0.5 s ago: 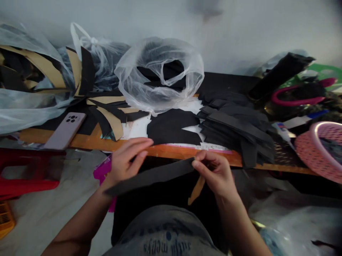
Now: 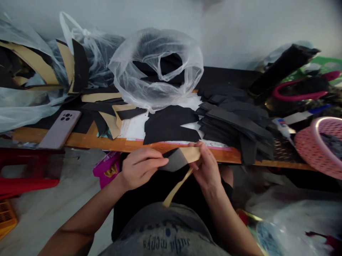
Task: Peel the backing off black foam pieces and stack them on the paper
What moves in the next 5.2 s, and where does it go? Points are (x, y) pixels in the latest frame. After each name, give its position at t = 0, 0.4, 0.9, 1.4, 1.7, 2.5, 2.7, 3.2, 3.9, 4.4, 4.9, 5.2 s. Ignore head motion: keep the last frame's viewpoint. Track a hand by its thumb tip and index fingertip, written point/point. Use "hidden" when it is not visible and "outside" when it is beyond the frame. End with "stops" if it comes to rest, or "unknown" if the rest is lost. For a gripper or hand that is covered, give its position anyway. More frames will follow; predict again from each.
curved black foam strip: (174, 159) (151, 154) (165, 141) (167, 135) (167, 135) (168, 135) (169, 134) (175, 134) (183, 133) (235, 125) (239, 132) (242, 139)
bunch of tan backing paper: (177, 188) (221, 175) (198, 172) (203, 161) (202, 161) (210, 164) (211, 166) (219, 168) (223, 167) hidden hidden hidden
left hand: (158, 161)/(167, 162) (131, 138)/(124, 141) (144, 141)/(141, 141) (151, 140)/(148, 142) (151, 139)/(148, 141) (152, 140)/(141, 140) (150, 139)/(143, 134) (154, 137)/(153, 130) (153, 138)/(154, 131) (230, 127)/(235, 114) (222, 147)/(225, 117) (223, 147)/(230, 119)
right hand: (201, 146)/(197, 151) (252, 148)/(245, 149) (186, 148)/(188, 153) (186, 133)/(190, 138) (186, 133)/(190, 137) (185, 135)/(193, 135) (187, 136)/(195, 135) (202, 135)/(205, 137) (218, 133)/(218, 130) (247, 132)/(256, 126) (250, 152)/(260, 116) (258, 155)/(266, 125)

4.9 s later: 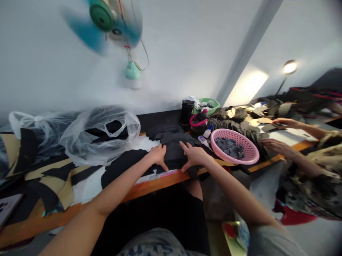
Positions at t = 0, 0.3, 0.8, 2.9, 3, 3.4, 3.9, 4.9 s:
pile of black foam pieces: (174, 144) (177, 148) (182, 150) (174, 141) (174, 141) (165, 134) (161, 119) (162, 119)
bunch of tan backing paper: hidden hidden (204, 204) (173, 168) (173, 168) (164, 151) (155, 129) (158, 140)
left hand: (168, 171)/(166, 147) (169, 170)/(168, 147) (179, 160)/(167, 146) unknown
right hand: (184, 167)/(182, 141) (191, 167)/(186, 146) (188, 166)/(191, 167) (177, 142)/(180, 145) (178, 142)/(180, 145) (169, 130)/(173, 133) (162, 115)/(166, 117) (169, 124)/(168, 126)

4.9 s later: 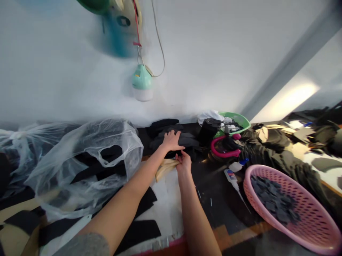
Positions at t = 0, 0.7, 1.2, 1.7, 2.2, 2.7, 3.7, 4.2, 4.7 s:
bunch of tan backing paper: (166, 167) (166, 153) (163, 156) (184, 172) (190, 172) (187, 169) (184, 164) hidden hidden
left hand: (184, 149)/(179, 132) (174, 138)/(172, 121) (159, 125)/(155, 122) (171, 142)/(173, 139) (166, 144)/(170, 133) (164, 137)/(167, 131) (173, 147)/(160, 132) (178, 156)/(176, 145) unknown
right hand: (181, 147)/(179, 148) (178, 135)/(179, 135) (167, 141)/(179, 136) (182, 148)/(186, 146) (187, 153)/(187, 149) (177, 146)/(179, 142) (182, 145)/(189, 139) unknown

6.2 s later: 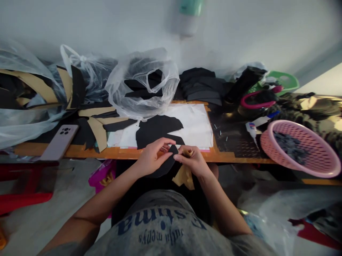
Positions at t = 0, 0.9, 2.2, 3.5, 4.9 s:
bunch of tan backing paper: (184, 174) (196, 164) (187, 158) (192, 152) (192, 168)
curved black foam strip: (165, 165) (165, 147) (159, 140) (160, 138) (204, 131)
left hand: (171, 152)/(175, 146) (144, 147)/(147, 147) (141, 143)/(137, 135) (149, 144)/(152, 137) unknown
right hand: (173, 157)/(179, 160) (217, 140)/(214, 146) (178, 138)/(179, 131) (170, 143)/(165, 136) (184, 149)/(184, 138)

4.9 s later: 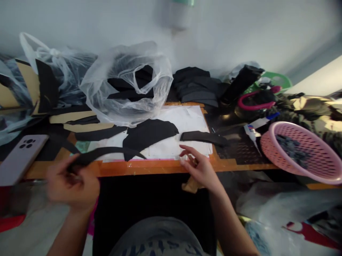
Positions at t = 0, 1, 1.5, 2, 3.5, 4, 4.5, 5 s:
bunch of tan backing paper: (191, 186) (209, 163) (189, 181) (182, 198) (194, 185) (189, 186) (186, 163) (184, 160)
curved black foam strip: hidden (185, 135) (157, 141) (152, 155) (164, 166) (169, 158) (153, 155) (153, 154)
curved black foam strip: (64, 142) (95, 159) (86, 147) stops
right hand: (181, 161)/(180, 147) (202, 133)/(204, 137) (186, 153)/(189, 155) (173, 174)/(179, 175) (186, 165)/(189, 169) (196, 162)/(198, 169) (177, 156)/(180, 164) (175, 154)/(179, 161)

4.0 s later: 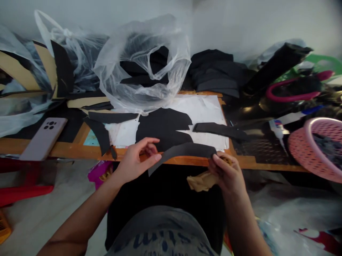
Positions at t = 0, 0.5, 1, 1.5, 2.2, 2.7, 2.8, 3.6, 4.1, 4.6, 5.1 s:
bunch of tan backing paper: (203, 181) (200, 157) (197, 153) (196, 154) (193, 152) (190, 151) (192, 148) (170, 169) (186, 189) (194, 186) (190, 202)
curved black foam strip: (183, 150) (165, 145) (164, 143) (165, 143) (166, 143) (162, 144) (162, 142) (166, 142) stops
curved black foam strip: (100, 133) (100, 133) (100, 133) (100, 133) (100, 133) (100, 133) (100, 133) (130, 143) (160, 142) (141, 152) (144, 164)
left hand: (156, 149)/(157, 139) (142, 146)/(140, 142) (143, 145)/(142, 142) (143, 145)/(142, 143) (146, 147)/(142, 139) (141, 158)/(142, 143) (139, 157)/(144, 144) (152, 161)/(149, 152) (160, 163)/(170, 155) (159, 168)/(170, 159) (170, 183)/(186, 182)
right hand: (213, 156)/(214, 164) (190, 149)/(192, 157) (188, 146)/(191, 154) (188, 148)/(192, 156) (189, 149)/(195, 154) (182, 149)/(186, 142) (183, 150)/(186, 144) (154, 172)/(155, 163) (173, 164)/(171, 164) (181, 172)/(181, 166) (178, 196)/(188, 197)

